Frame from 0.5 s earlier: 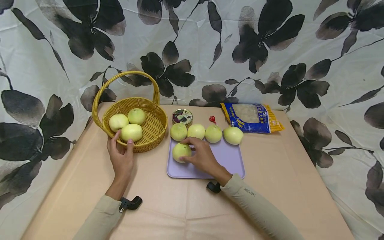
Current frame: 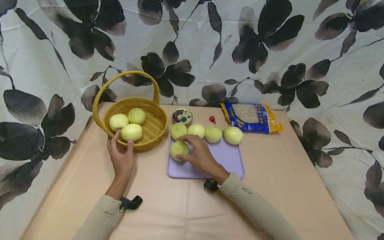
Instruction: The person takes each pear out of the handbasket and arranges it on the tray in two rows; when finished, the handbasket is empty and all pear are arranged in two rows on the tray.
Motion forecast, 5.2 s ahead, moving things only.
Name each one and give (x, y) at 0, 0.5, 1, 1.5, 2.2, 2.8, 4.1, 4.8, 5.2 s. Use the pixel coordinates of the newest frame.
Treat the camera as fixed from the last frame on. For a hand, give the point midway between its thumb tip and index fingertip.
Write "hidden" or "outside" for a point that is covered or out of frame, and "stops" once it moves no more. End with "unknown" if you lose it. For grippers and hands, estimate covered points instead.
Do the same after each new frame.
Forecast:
oval yellow-green pear: (132, 133) (132, 133) (132, 133) (132, 133) (131, 132) (132, 130) (149, 128) (182, 133) (194, 138)
right hand: (175, 148) (156, 138) (142, 130) (135, 125) (127, 129) (128, 126) (148, 124) (182, 131) (196, 136)

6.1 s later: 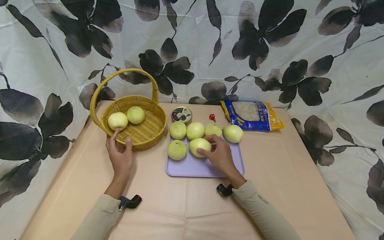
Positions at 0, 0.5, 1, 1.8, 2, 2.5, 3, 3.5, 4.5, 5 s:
round green pear: (136, 115) (136, 115) (136, 115) (136, 115) (136, 115) (136, 115) (136, 115) (135, 114) (133, 114) (129, 109)
right hand: (200, 145) (200, 142) (188, 134) (149, 118) (142, 115) (129, 110) (127, 106) (129, 109) (129, 110) (124, 107)

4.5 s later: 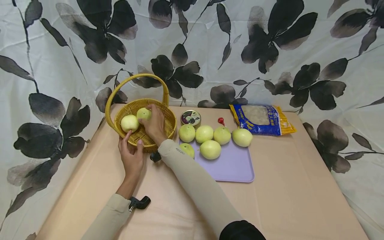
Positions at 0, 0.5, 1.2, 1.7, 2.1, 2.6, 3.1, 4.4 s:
round green pear: (145, 116) (141, 111) (151, 121) (170, 130) (191, 137) (218, 142) (233, 150) (224, 152)
right hand: (140, 113) (137, 109) (148, 119) (168, 128) (189, 135) (218, 139) (234, 147) (209, 138)

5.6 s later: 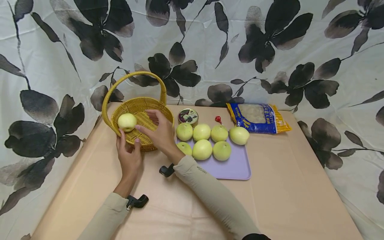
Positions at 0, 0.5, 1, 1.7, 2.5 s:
pale yellow pear: (127, 122) (127, 122) (127, 122) (128, 126) (136, 120)
right hand: (139, 118) (126, 114) (124, 118) (124, 123) (132, 117)

